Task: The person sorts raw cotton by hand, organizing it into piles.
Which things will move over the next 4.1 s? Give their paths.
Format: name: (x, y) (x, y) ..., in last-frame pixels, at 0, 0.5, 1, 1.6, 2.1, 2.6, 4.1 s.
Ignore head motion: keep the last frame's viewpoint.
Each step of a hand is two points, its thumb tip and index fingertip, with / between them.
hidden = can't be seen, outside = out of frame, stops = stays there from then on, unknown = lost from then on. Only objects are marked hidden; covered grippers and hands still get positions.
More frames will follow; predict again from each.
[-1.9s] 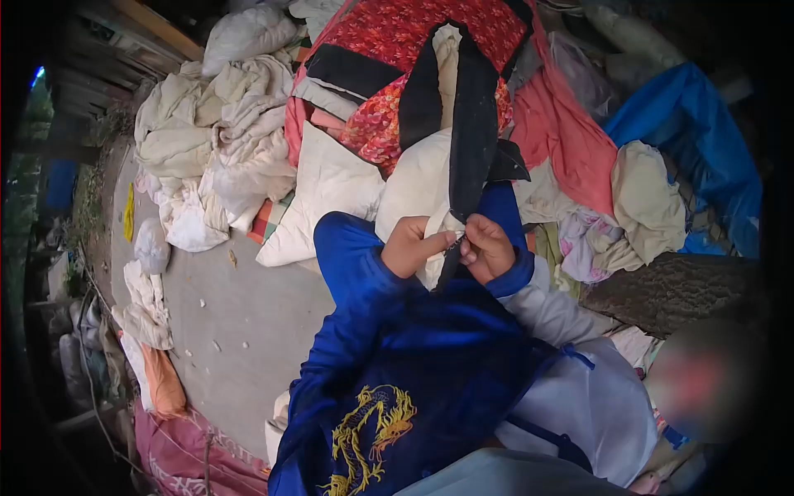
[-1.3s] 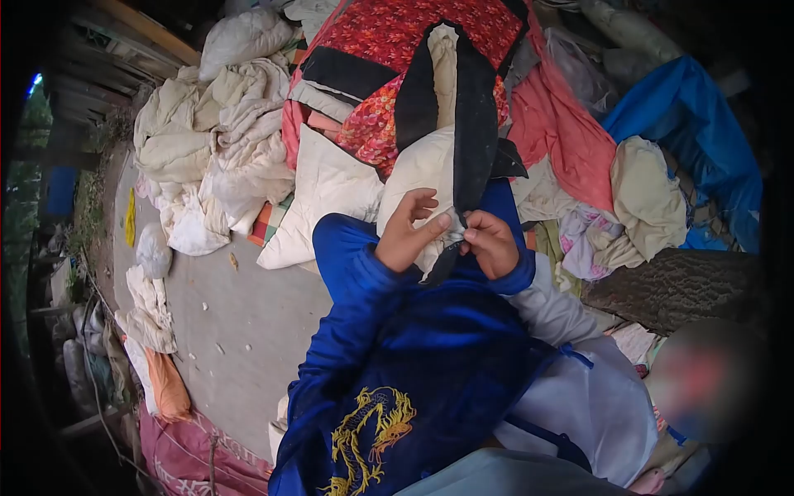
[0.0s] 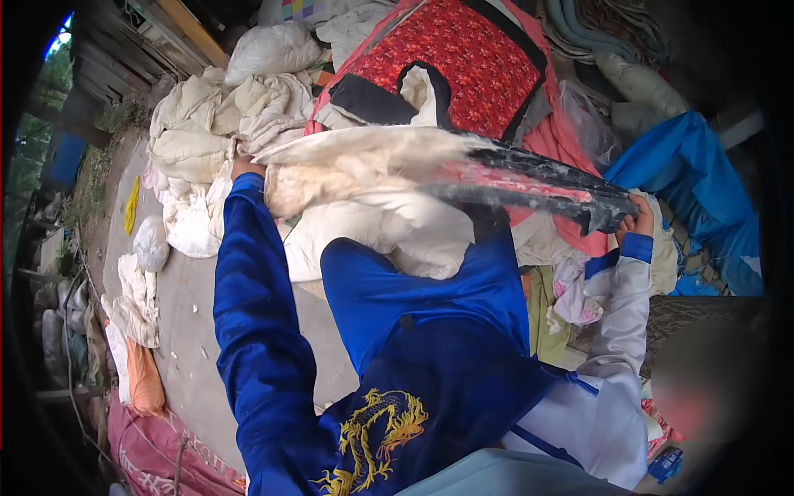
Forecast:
cotton-filled quilt with red floral cover and black border: (416, 174) (417, 141) (400, 148) (397, 153) (412, 145) (403, 154) (413, 166)
left hand: (263, 154)/(259, 146) (323, 189)/(341, 182) (397, 197)/(405, 201) (369, 190)/(379, 190) (263, 154)/(277, 153) (380, 200)/(394, 209) (349, 177)/(360, 185)
right hand: (632, 193)/(632, 194) (531, 176)/(532, 174) (443, 206)/(444, 221) (467, 190)/(462, 205) (602, 144)/(595, 156) (431, 243)/(429, 230) (515, 207)/(505, 232)

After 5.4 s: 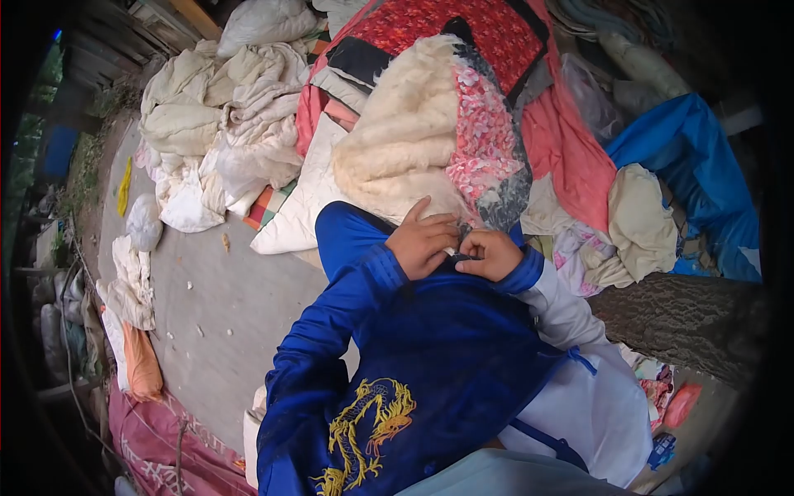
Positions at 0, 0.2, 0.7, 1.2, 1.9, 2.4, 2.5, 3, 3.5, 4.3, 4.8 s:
cotton-filled quilt with red floral cover and black border: (424, 139) (425, 141) (428, 137) (433, 134) (395, 95) (424, 143) (431, 141) (427, 139) (421, 120) (410, 135) (401, 124)
left hand: (439, 254)/(456, 244) (446, 263)/(456, 255) (446, 252)/(450, 239) (364, 191)/(360, 202) (174, 119)/(183, 128) (311, 160)/(274, 150) (387, 204)/(380, 200) (440, 201)/(442, 211) (451, 176)/(410, 160) (294, 136)/(285, 132) (345, 158)/(322, 165)
right hand: (461, 266)/(466, 256) (461, 270)/(465, 266) (463, 249)/(466, 246) (554, 212)/(551, 218) (660, 124)/(662, 124) (651, 125)/(652, 127) (648, 142)/(650, 143) (526, 198)/(518, 218) (507, 175)/(507, 174) (633, 164)/(619, 157) (590, 89)/(585, 99)

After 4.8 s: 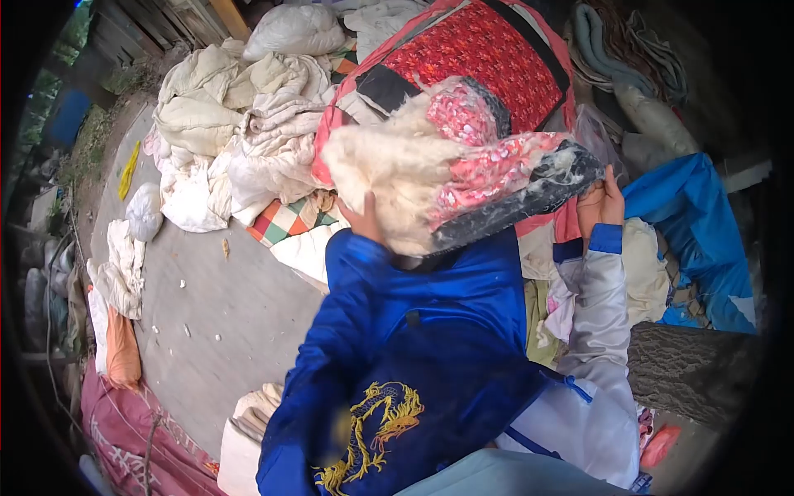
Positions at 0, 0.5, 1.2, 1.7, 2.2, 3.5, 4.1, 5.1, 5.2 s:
cotton-filled quilt with red floral cover and black border: (432, 171) (441, 176) (428, 169) (416, 179) (420, 185) (505, 108) (462, 121) (458, 144) (455, 145)
left hand: (369, 193)/(343, 194) (437, 241)/(434, 237) (399, 174)/(399, 169) (347, 165)/(364, 155) (441, 249)/(421, 254) (489, 7)/(491, 8) (337, 59)/(351, 59) (483, 212)/(463, 203) (482, 209)/(463, 200)
right hand: (610, 160)/(604, 169) (628, 153)/(622, 154) (437, 272)/(446, 268) (498, 269)/(499, 265) (497, 261)/(499, 257) (556, 123)/(538, 146) (599, 153)/(587, 161) (511, 181)/(508, 191) (515, 184)/(512, 190)

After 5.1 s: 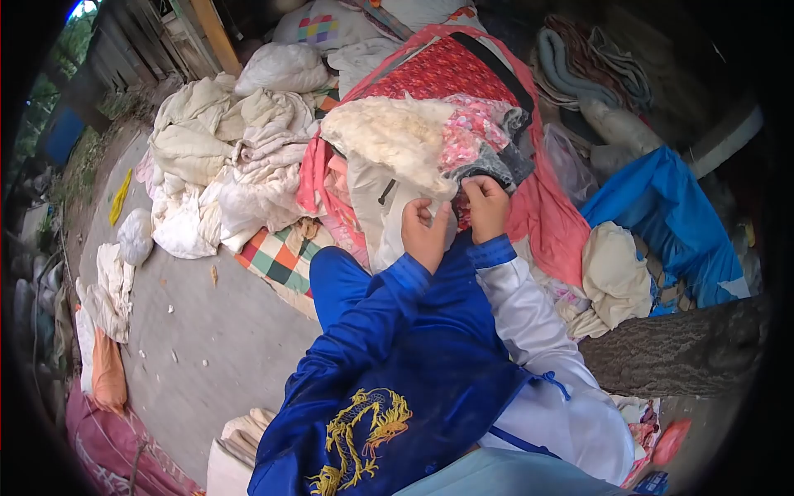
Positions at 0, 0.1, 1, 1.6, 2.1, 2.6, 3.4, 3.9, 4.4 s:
cotton-filled quilt with red floral cover and black border: (419, 151) (418, 153) (413, 150) (418, 162) (420, 162) (412, 160) (410, 166) (413, 164) (406, 174)
left hand: (445, 207)/(428, 203) (444, 204)/(428, 200) (446, 204)/(429, 202) (416, 201)/(421, 201) (384, 183)/(391, 177) (340, 180)/(348, 177) (360, 189)/(363, 184) (374, 191)/(378, 181) (409, 244)/(400, 233)
right hand: (465, 176)/(465, 187) (470, 180)/(469, 186) (474, 180)/(473, 189) (476, 215)/(471, 216) (448, 213)/(443, 227) (455, 201)/(449, 202) (496, 202)/(495, 204) (443, 212)/(434, 227) (427, 232)/(419, 225)

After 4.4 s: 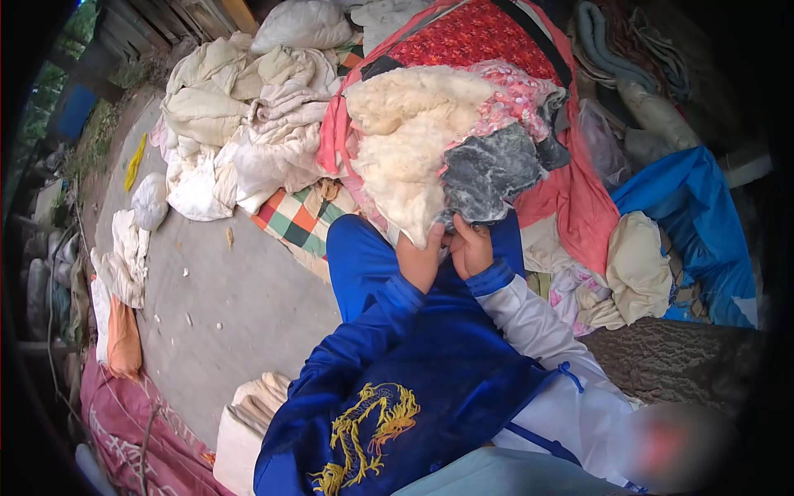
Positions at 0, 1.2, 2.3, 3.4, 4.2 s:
cotton-filled quilt with red floral cover and black border: (440, 146) (432, 146) (457, 161) (460, 154) (448, 155)
left hand: (439, 225)/(429, 211) (467, 227)/(457, 213) (403, 237)/(413, 210) (438, 241)/(429, 223) (456, 248)/(435, 247)
right hand: (460, 214)/(452, 205) (519, 163)/(499, 155) (623, 142)/(612, 138) (604, 77)/(596, 74) (527, 142)/(532, 126)

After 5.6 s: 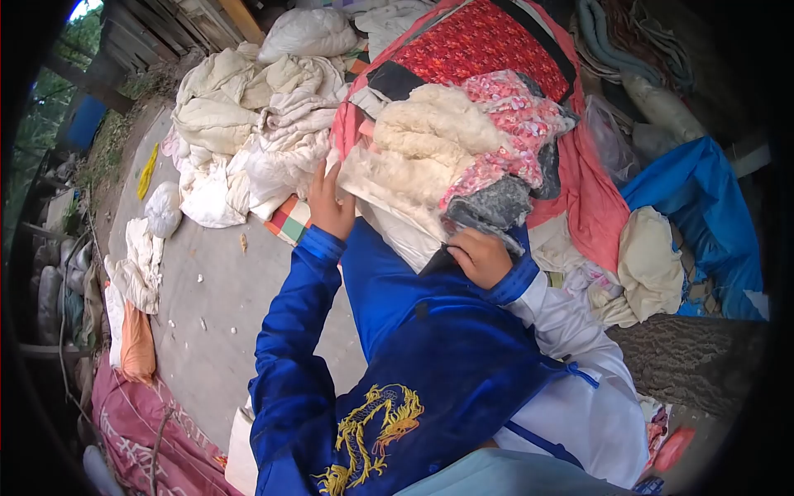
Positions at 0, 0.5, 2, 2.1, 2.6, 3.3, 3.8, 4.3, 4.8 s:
cotton-filled quilt with red floral cover and black border: (447, 164) (442, 173) (441, 193) (442, 195) (441, 191) (431, 179) (426, 171) (427, 173) (433, 173)
left hand: (348, 192)/(337, 165) (441, 284)/(436, 270) (452, 296)/(449, 284) (441, 296)/(440, 288) (425, 264)/(423, 260) (405, 274)/(407, 269) (434, 268)/(434, 260) (431, 271)/(427, 266) (376, 226)/(363, 200)
right hand: (453, 254)/(450, 245) (449, 287)/(452, 266) (480, 310)/(470, 302) (479, 313)/(469, 307) (488, 304)/(476, 296) (520, 209)/(514, 197) (441, 264)/(444, 249) (452, 260)/(464, 261) (521, 178)/(525, 192)

